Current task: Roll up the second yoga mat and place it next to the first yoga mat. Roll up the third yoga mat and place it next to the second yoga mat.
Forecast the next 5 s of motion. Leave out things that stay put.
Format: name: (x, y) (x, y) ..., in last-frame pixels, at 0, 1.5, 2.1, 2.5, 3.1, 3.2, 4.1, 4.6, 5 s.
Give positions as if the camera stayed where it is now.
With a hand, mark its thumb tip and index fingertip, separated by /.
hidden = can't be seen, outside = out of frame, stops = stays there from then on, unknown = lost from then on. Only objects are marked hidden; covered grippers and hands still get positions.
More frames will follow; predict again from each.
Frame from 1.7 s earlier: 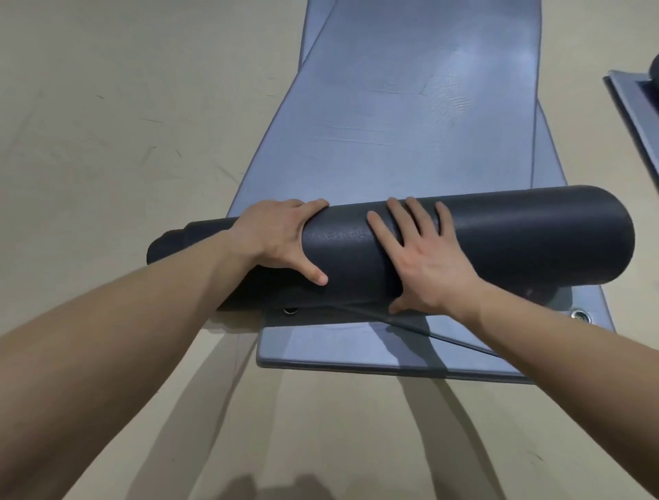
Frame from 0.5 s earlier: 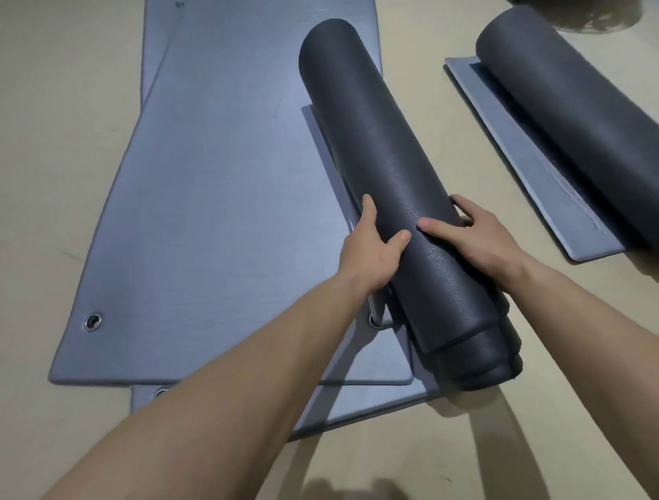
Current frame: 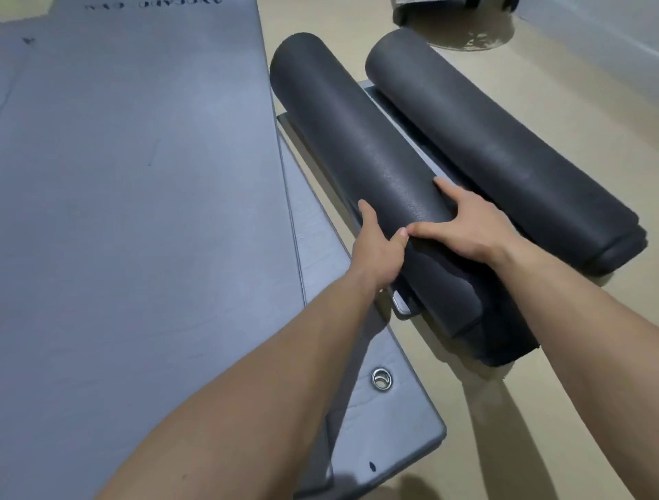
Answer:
gray yoga mat with black underside: (144, 186) (133, 222) (110, 227) (153, 269) (174, 281) (177, 281) (178, 295) (185, 293) (186, 297)
left hand: (403, 229)/(357, 199) outside outside outside outside outside outside outside/(84, 457) outside/(82, 481)
right hand: (406, 224)/(437, 174) outside/(176, 461) (221, 493)/(198, 478) (262, 494)/(264, 491) outside/(249, 457) outside/(254, 457) outside/(246, 480) outside/(225, 440) outside/(203, 430)

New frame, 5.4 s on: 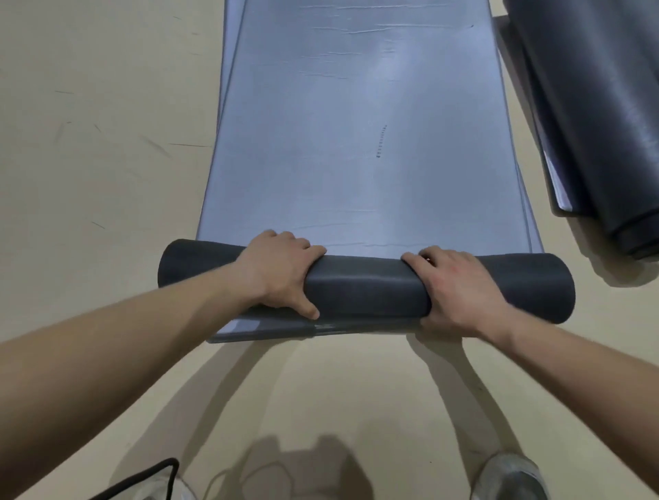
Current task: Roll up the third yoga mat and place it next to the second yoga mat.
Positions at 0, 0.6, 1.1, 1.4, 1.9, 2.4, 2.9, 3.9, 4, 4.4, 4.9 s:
gray yoga mat with black underside: (366, 175) (366, 166) (367, 176) (361, 169) (364, 187) (367, 183) (369, 187) (368, 198) (370, 218) (372, 211) (368, 239)
left hand: (317, 315)/(319, 257) (314, 300)/(314, 242) (318, 296)/(307, 226) (298, 282)/(309, 204) (305, 309)/(318, 239) (311, 286)/(321, 222) (324, 281)/(315, 218) (320, 291)/(326, 216) (318, 315)/(328, 244) (324, 294)/(332, 215) (324, 305)/(323, 247)
right hand: (421, 321)/(406, 263) (423, 295)/(410, 249) (409, 305)/(402, 239) (410, 295)/(412, 217) (419, 314)/(408, 236) (421, 294)/(400, 238) (414, 287)/(405, 230) (422, 296)/(406, 222) (422, 318)/(406, 241) (413, 297)/(405, 213) (414, 306)/(398, 234)

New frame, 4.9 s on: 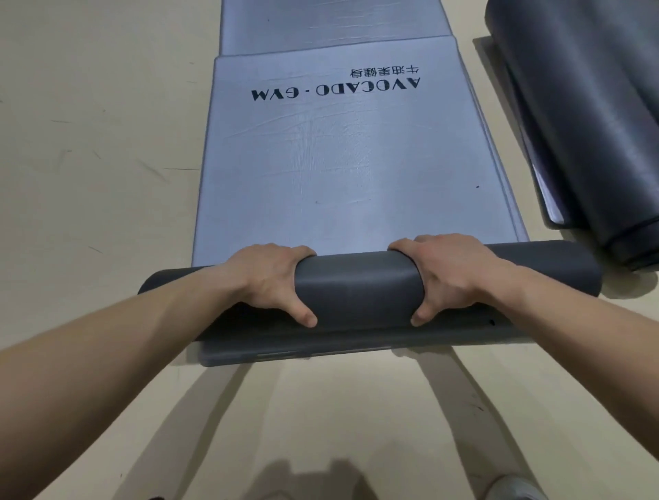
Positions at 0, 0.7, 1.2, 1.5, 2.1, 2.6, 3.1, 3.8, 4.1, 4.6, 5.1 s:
gray yoga mat with black underside: (358, 258) (354, 244) (359, 258) (354, 248) (346, 255) (342, 273) (341, 259) (342, 253) (342, 274) (343, 250) (345, 250)
left hand: (316, 326)/(315, 267) (306, 311)/(304, 223) (306, 322)/(309, 237) (310, 297)/(313, 223) (302, 315)/(296, 224) (289, 325)/(297, 231) (292, 316)/(296, 225) (300, 305)/(295, 217) (290, 314)/(300, 238) (297, 306)/(293, 209) (287, 313)/(289, 217)
right hand: (407, 325)/(389, 252) (408, 303)/(389, 218) (402, 318)/(386, 230) (397, 302)/(391, 223) (401, 312)/(386, 222) (392, 341)/(373, 240) (383, 305)/(362, 220) (377, 297)/(361, 209) (377, 330)/(365, 228) (376, 302)/(360, 206) (382, 299)/(357, 203)

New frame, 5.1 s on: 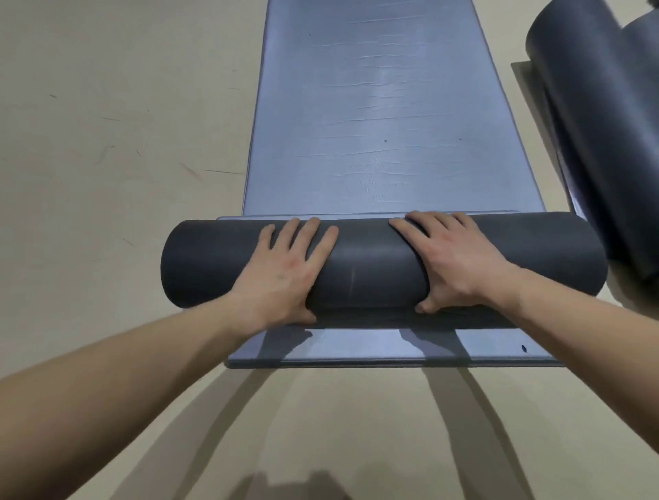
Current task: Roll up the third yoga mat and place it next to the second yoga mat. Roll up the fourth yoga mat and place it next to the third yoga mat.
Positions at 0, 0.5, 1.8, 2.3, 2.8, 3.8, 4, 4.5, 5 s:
gray yoga mat with black underside: (378, 263) (368, 268) (534, 153) (558, 148) (591, 148) stops
gray yoga mat with black underside: (381, 98) (381, 98) (381, 98) (381, 98) (381, 98) (371, 142) (366, 150) (372, 169) (374, 169)
left hand: (318, 322)/(329, 227) (365, 308)/(342, 254) (625, 170)/(558, 178) (650, 174)/(580, 181) (560, 206)/(529, 187) (255, 327)/(273, 311) (276, 287)/(275, 284) (272, 273)/(279, 257) (288, 296)/(288, 272)
right hand: (417, 316)/(397, 218) (450, 254)/(428, 186) (580, 234)/(652, 178) (624, 231)/outside (596, 236)/(619, 202) (411, 308)/(409, 303) (402, 282)/(403, 277) (426, 325)/(427, 272) (399, 306)/(408, 277)

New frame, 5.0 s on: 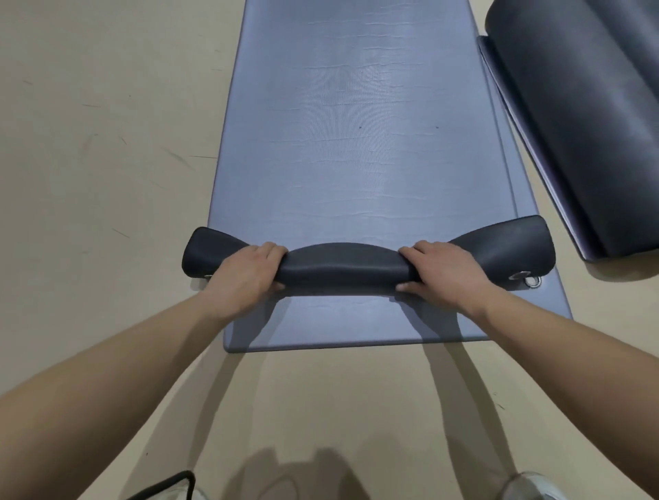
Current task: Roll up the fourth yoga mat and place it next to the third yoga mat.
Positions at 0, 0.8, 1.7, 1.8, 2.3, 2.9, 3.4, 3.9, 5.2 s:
gray yoga mat with black underside: (366, 149) (365, 167) (354, 182) (352, 184) (356, 182) (358, 185) (359, 183) (358, 196) (357, 208)
left hand: (284, 280)/(283, 256) (291, 261)/(296, 249) (286, 326)/(291, 278) (284, 325)/(295, 278) (304, 292)/(312, 248) (311, 302)/(314, 255) (302, 290)/(314, 235) (312, 307)/(317, 248) (302, 313)/(309, 258)
right hand: (394, 285)/(403, 257) (408, 248)/(416, 244) (407, 319)/(390, 277) (419, 324)/(403, 271) (413, 299)/(402, 252) (431, 308)/(416, 250) (422, 290)/(407, 231) (423, 306)/(412, 249) (396, 315)/(380, 238)

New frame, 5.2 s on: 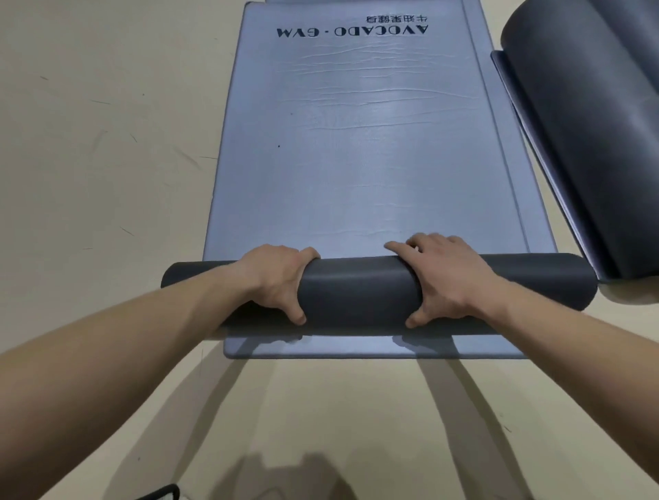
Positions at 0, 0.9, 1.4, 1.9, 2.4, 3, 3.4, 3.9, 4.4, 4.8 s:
gray yoga mat with black underside: (366, 216) (363, 227) (363, 225) (361, 224) (362, 249) (362, 250) (370, 268) (369, 269) (372, 282) (365, 261)
left hand: (306, 322)/(315, 265) (316, 331)/(321, 260) (309, 307)/(311, 254) (309, 302)/(311, 235) (310, 325)/(317, 251) (311, 321)/(319, 244) (316, 335)/(329, 253) (325, 323)/(324, 257) (327, 330)/(318, 261) (312, 320)/(319, 229)
right hand: (404, 328)/(389, 248) (406, 326)/(393, 253) (403, 312)/(392, 261) (390, 310)/(382, 226) (391, 340)/(382, 255) (402, 321)/(379, 246) (397, 336)/(386, 253) (404, 326)/(390, 261) (402, 346)/(388, 253) (410, 319)/(395, 235)

